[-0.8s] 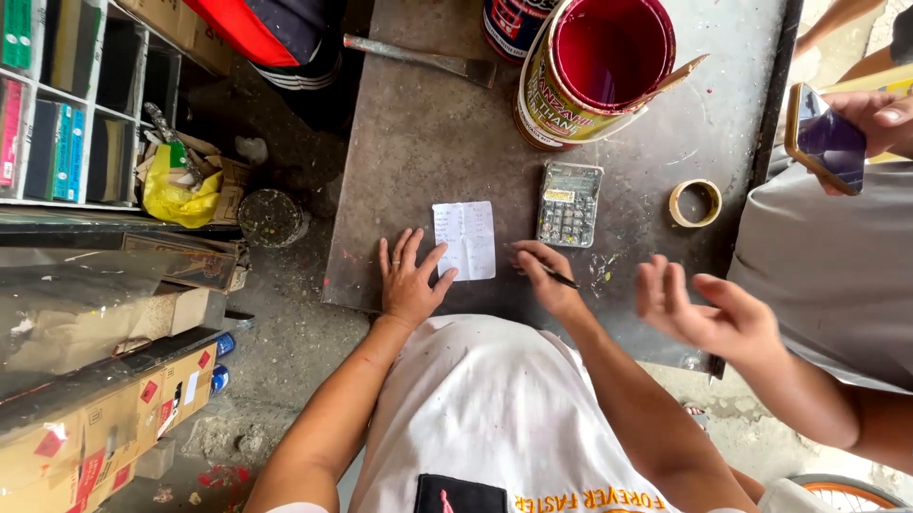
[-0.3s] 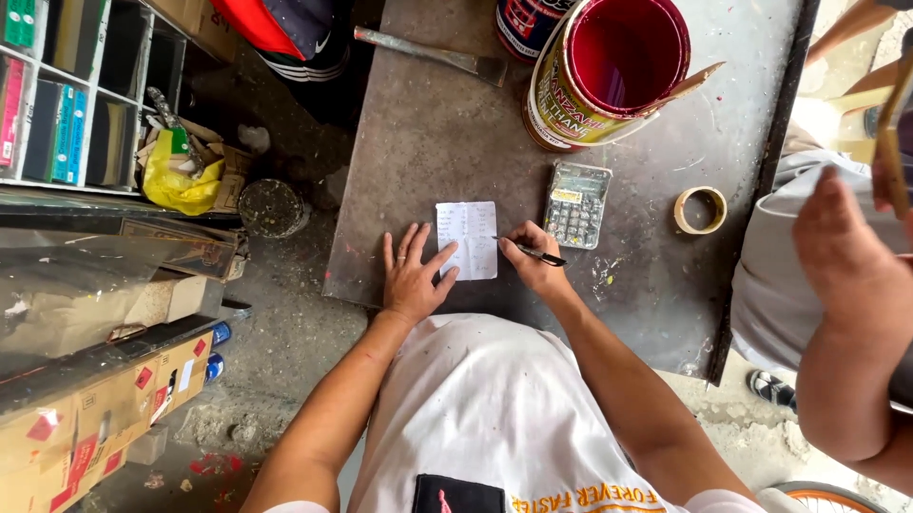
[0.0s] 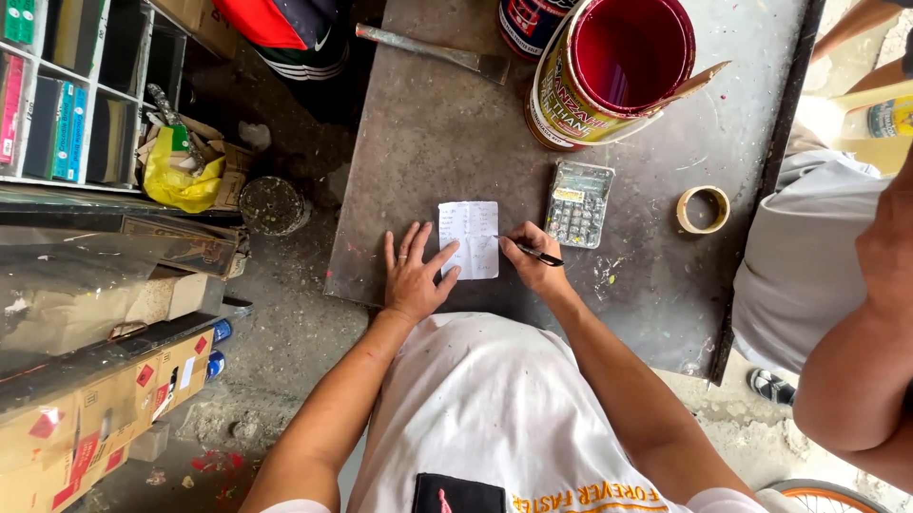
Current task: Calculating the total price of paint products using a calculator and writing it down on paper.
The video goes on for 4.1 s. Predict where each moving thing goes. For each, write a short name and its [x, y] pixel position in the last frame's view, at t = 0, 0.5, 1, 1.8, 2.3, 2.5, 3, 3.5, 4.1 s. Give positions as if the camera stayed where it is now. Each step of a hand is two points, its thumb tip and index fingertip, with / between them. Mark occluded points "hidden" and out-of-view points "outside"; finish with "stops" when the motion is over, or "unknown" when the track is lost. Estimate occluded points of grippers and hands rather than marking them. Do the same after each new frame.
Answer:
black pen: [532, 252] [533, 254] [535, 254] [539, 282] [519, 289] [513, 292] [512, 293] [523, 295] [530, 287]
left hand: [459, 268]/[458, 244] [459, 268]/[457, 244] [459, 267]/[458, 243] [459, 268]/[458, 243] [459, 268]/[453, 239] [453, 259]/[446, 231] [453, 225]/[441, 219] [450, 225]/[436, 214] [461, 224]/[442, 219]
right hand: [502, 242]/[507, 242] [505, 242]/[509, 244] [507, 241]/[509, 243] [523, 263]/[518, 254] [503, 284]/[497, 272] [490, 288]/[487, 274] [490, 288]/[488, 274] [502, 290]/[501, 274] [516, 286]/[514, 272]

